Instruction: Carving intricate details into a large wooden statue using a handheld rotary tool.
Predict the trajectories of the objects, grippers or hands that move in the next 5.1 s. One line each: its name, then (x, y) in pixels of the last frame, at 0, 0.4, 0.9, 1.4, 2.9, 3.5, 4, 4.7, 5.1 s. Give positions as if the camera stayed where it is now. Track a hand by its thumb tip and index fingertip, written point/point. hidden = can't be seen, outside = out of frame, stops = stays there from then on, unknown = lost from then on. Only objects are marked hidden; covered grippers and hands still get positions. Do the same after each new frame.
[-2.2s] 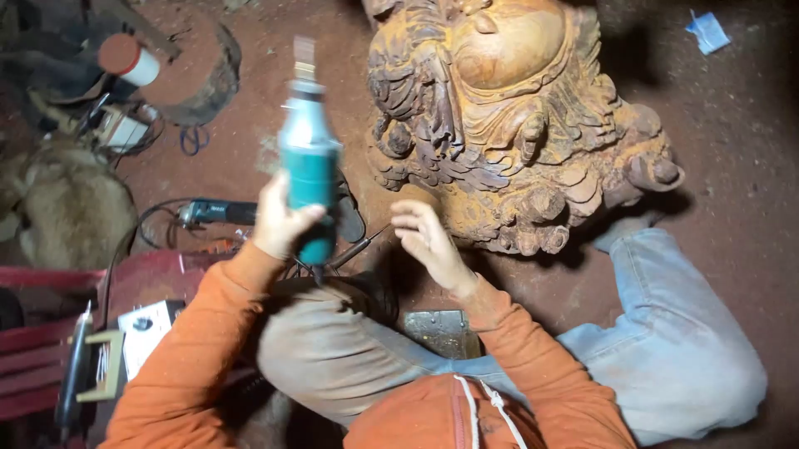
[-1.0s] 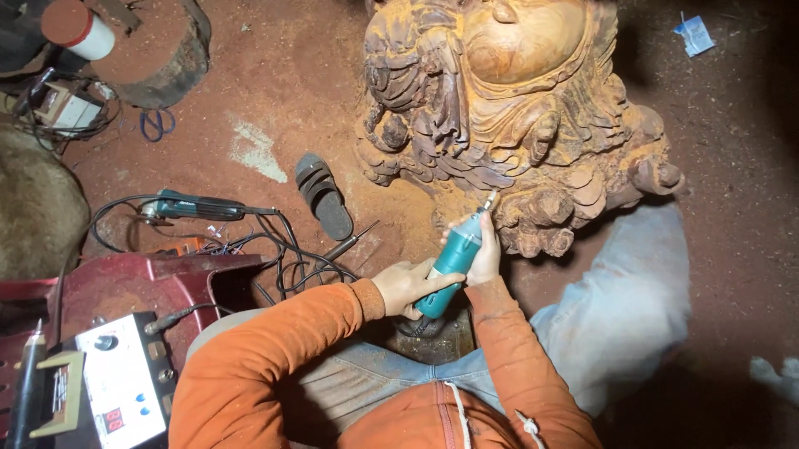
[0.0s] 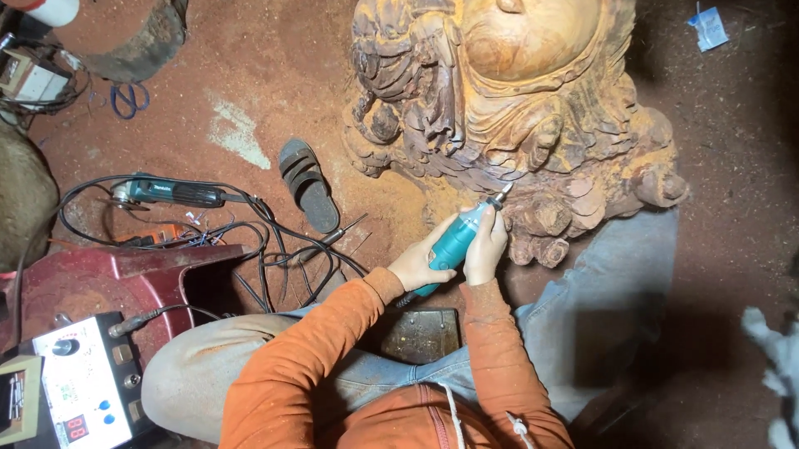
teal handheld rotary tool: (453, 246) (451, 244) (452, 245) (449, 243) (439, 237) (416, 224) (418, 200) stops
left hand: (462, 277)/(460, 212) (461, 277)/(459, 212) (462, 275)/(456, 214) (459, 274)/(450, 216) (453, 261)/(437, 205) (416, 259)/(424, 196) (399, 232)/(427, 174) (398, 220)/(434, 169) (394, 220)/(428, 168)
right hand: (484, 205)/(474, 202) (483, 204)/(469, 206) (480, 203)/(471, 208) (478, 201)/(463, 204) (459, 192)/(454, 192) (448, 192)/(445, 190) (459, 181)/(450, 180) (473, 182)/(460, 177) (466, 178)/(453, 173)

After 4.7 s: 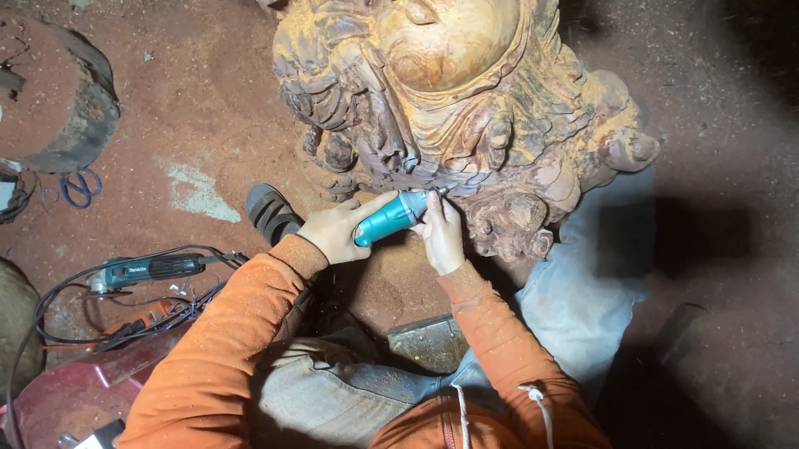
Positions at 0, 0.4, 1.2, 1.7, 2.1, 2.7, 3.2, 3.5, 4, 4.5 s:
teal handheld rotary tool: (387, 220) (382, 219) (382, 230) (410, 238) (418, 244) (421, 245) (411, 282) (407, 307) (444, 282) (446, 280)
left hand: (366, 249)/(390, 190) (362, 248)/(384, 190) (378, 265)/(381, 205) (421, 270)/(397, 213) (426, 276)/(411, 214) (429, 277)/(409, 221) (434, 317)/(407, 246) (422, 349)/(398, 280) (447, 321)/(441, 251) (450, 321)/(444, 249)
right hand: (433, 193)/(420, 188) (426, 190)/(412, 187) (410, 193)/(405, 192) (421, 195)/(419, 197) (435, 202)/(433, 201) (430, 203)/(428, 201) (431, 226)/(423, 230) (426, 252)/(418, 263) (477, 242)/(460, 240) (480, 241)/(462, 239)

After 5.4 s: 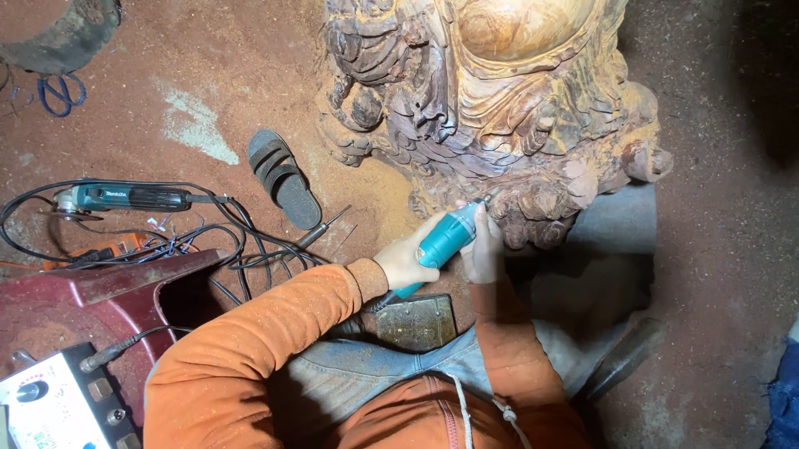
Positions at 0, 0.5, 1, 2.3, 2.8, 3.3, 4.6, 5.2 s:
teal handheld rotary tool: (446, 239) (450, 230) (445, 229) (446, 245) (453, 246) (449, 246) (436, 268) (425, 252)
left hand: (449, 277)/(453, 209) (438, 268)/(458, 201) (441, 267)/(453, 200) (447, 283)/(448, 216) (456, 285)/(458, 215) (453, 284)/(450, 217) (452, 303)/(437, 238) (429, 289)/(426, 229)
right hand: (480, 207)/(465, 203) (495, 205)/(478, 196) (486, 202)/(466, 197) (482, 211)/(471, 204) (488, 214)/(477, 206) (482, 212)/(471, 206) (453, 220)/(445, 225) (449, 216)/(445, 215)

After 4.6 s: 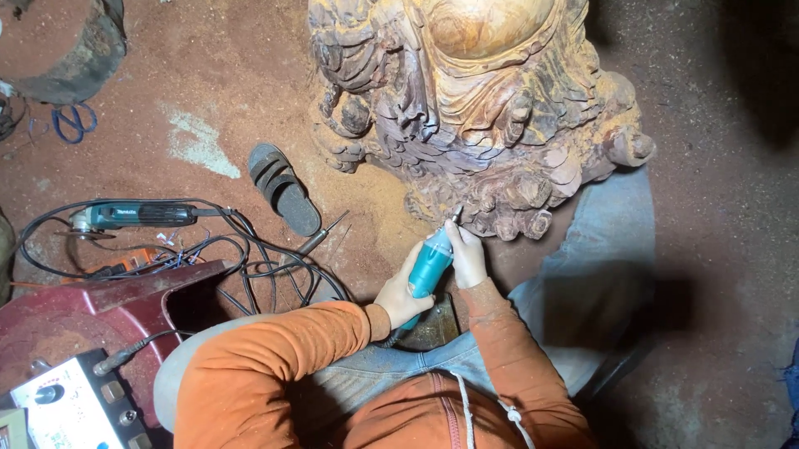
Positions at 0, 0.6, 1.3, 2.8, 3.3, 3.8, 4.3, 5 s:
teal handheld rotary tool: (429, 267) (421, 254) (416, 217) (435, 211) (436, 217) (438, 216) stops
left hand: (445, 298)/(427, 236) (425, 289)/(420, 230) (404, 247)/(412, 201) (424, 244)/(428, 201) (428, 249)/(428, 205) (429, 251)/(429, 212) (434, 255)/(430, 215) (441, 258)/(432, 219)
right hand: (444, 220)/(437, 226) (442, 218)/(439, 217) (445, 195)/(444, 191) (472, 183)/(459, 183) (467, 182)/(454, 182) (478, 184)/(459, 180) stops

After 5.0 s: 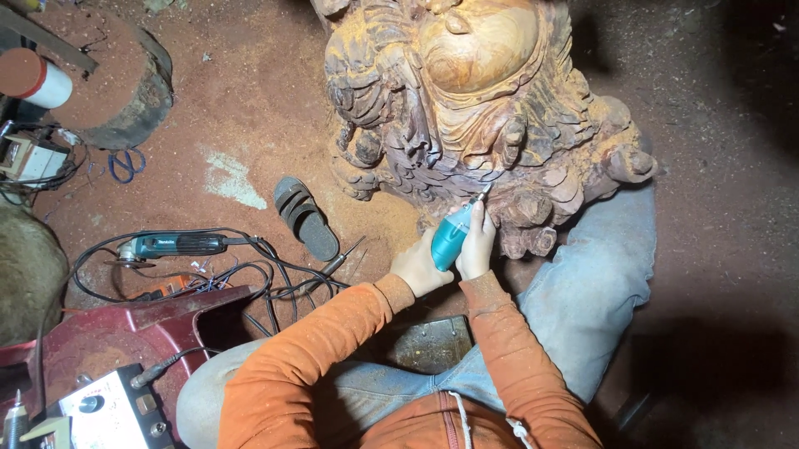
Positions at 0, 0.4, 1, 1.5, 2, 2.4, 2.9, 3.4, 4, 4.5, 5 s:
left hand: (449, 275)/(440, 239) (449, 278)/(438, 245) (436, 266)/(436, 224) (434, 265)/(437, 220) (439, 270)/(436, 231) (447, 272)/(434, 232) (435, 269)/(433, 229) (446, 271)/(432, 232) (443, 274)/(428, 231) (430, 273)/(425, 235) (431, 272)/(424, 231)
right hand: (480, 203)/(465, 203) (476, 201)/(461, 204) (462, 207)/(463, 202) (466, 205)/(465, 202) (463, 208)/(457, 210) (450, 209)/(450, 207) (461, 209)/(460, 207) (450, 210)/(450, 208) (453, 204)/(452, 202) (467, 201)/(457, 200) (463, 200)/(453, 204)

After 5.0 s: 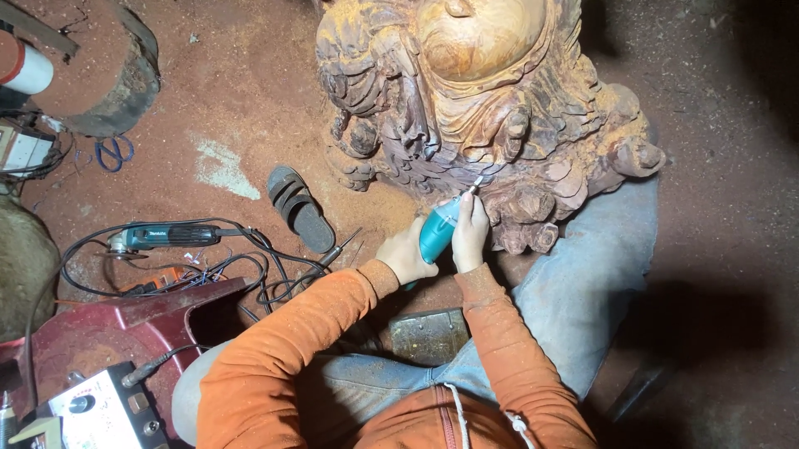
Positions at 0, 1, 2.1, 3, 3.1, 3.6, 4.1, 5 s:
teal handheld rotary tool: (438, 232) (427, 231) (418, 225) (411, 226) (408, 229) stops
left hand: (433, 268)/(426, 226) (423, 267)/(418, 226) (422, 257)/(413, 218) (423, 257)/(411, 221) (418, 265)/(404, 229) (416, 267)/(397, 235) stops
right hand: (466, 195)/(455, 198) (452, 193)/(445, 196) (431, 186)/(427, 189) (421, 184)/(420, 186) (418, 181)/(416, 187) stops

